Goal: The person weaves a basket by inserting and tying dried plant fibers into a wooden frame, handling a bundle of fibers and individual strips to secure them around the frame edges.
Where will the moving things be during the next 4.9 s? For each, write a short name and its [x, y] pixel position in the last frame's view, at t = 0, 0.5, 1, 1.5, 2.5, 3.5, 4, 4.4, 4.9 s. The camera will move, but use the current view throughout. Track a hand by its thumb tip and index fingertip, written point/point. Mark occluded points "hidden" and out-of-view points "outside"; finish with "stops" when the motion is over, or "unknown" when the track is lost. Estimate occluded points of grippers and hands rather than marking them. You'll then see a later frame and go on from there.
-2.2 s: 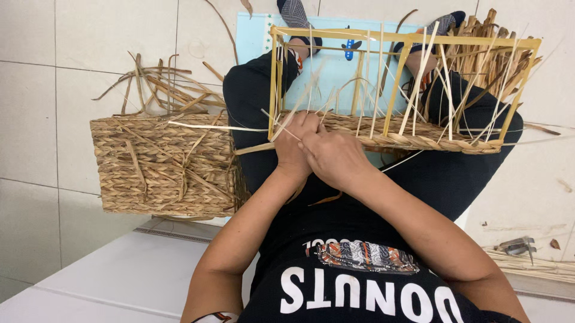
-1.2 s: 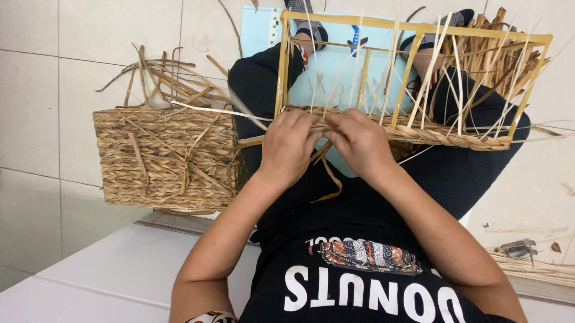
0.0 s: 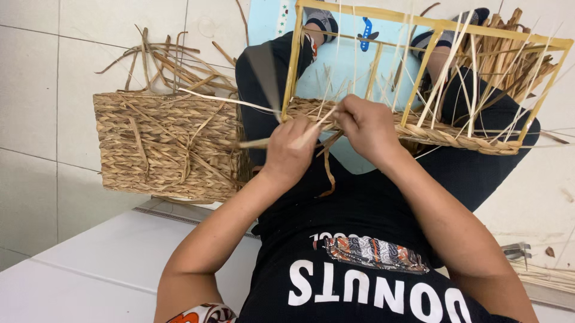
partly woven wooden basket frame: [422, 79] [424, 81] [424, 79] [431, 82] [422, 77] [415, 75] [379, 81] stops
left hand: [314, 133]/[314, 130] [337, 164]/[334, 134] [318, 121]/[316, 120] [241, 112]/[233, 101] [325, 121]/[324, 116] [303, 127]/[302, 113] [262, 136]/[264, 131] [181, 155]/[176, 156] [197, 145]/[198, 137]
right hand: [335, 114]/[339, 114] [338, 107]/[342, 112] [341, 118]/[347, 116] [328, 123]/[333, 120] [336, 143]/[329, 135] [318, 123]/[322, 119] [323, 112]/[320, 108] [338, 130]/[344, 122] [318, 152]/[320, 148]

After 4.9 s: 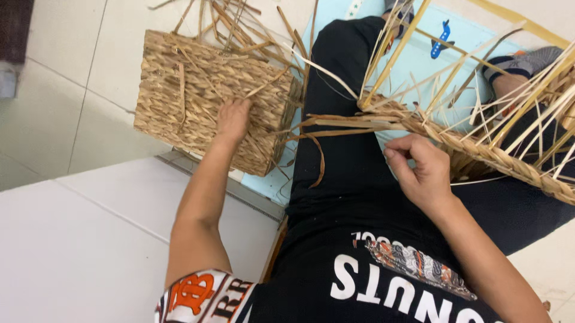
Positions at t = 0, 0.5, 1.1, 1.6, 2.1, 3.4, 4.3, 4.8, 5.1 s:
partly woven wooden basket frame: [485, 94] [485, 94] [485, 94] [517, 99] [515, 101] [532, 107] [529, 107] [538, 106] [523, 104]
dried brown fiber strip: [182, 90] [230, 99] [342, 149] [399, 134] [339, 123] hidden [337, 130] [369, 192] [378, 176]
left hand: [244, 112]/[248, 104] [259, 98]/[253, 95] [309, 153]/[309, 130] [382, 136]/[387, 127] [396, 124]/[402, 118] [380, 116]/[379, 113] [379, 137]/[384, 130] [396, 127]/[399, 118] [362, 145]/[373, 138]
right hand: [387, 152]/[391, 148] [373, 157]/[374, 149] [385, 158]/[382, 151] [410, 130]/[414, 120] [395, 145]/[399, 143] [412, 123]/[419, 112] [397, 127]/[403, 123] [399, 136]/[400, 128] [385, 110]/[384, 104]

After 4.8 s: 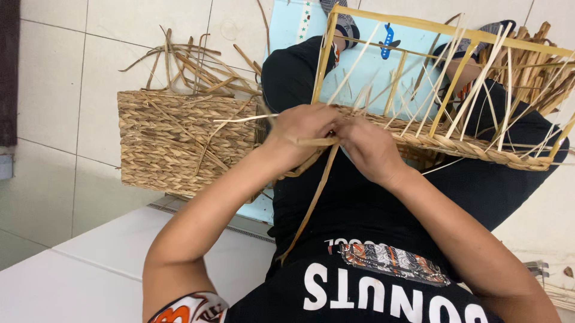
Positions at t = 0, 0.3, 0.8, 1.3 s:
dried brown fiber strip: [314, 197] [326, 180] [305, 156] [284, 132]
left hand: [334, 131]/[334, 123] [305, 155]/[314, 147] [309, 132]/[313, 107] [281, 135]/[278, 134]
right hand: [342, 139]/[339, 132] [325, 118]/[324, 113] [322, 123]/[320, 119] [325, 133]/[319, 123]

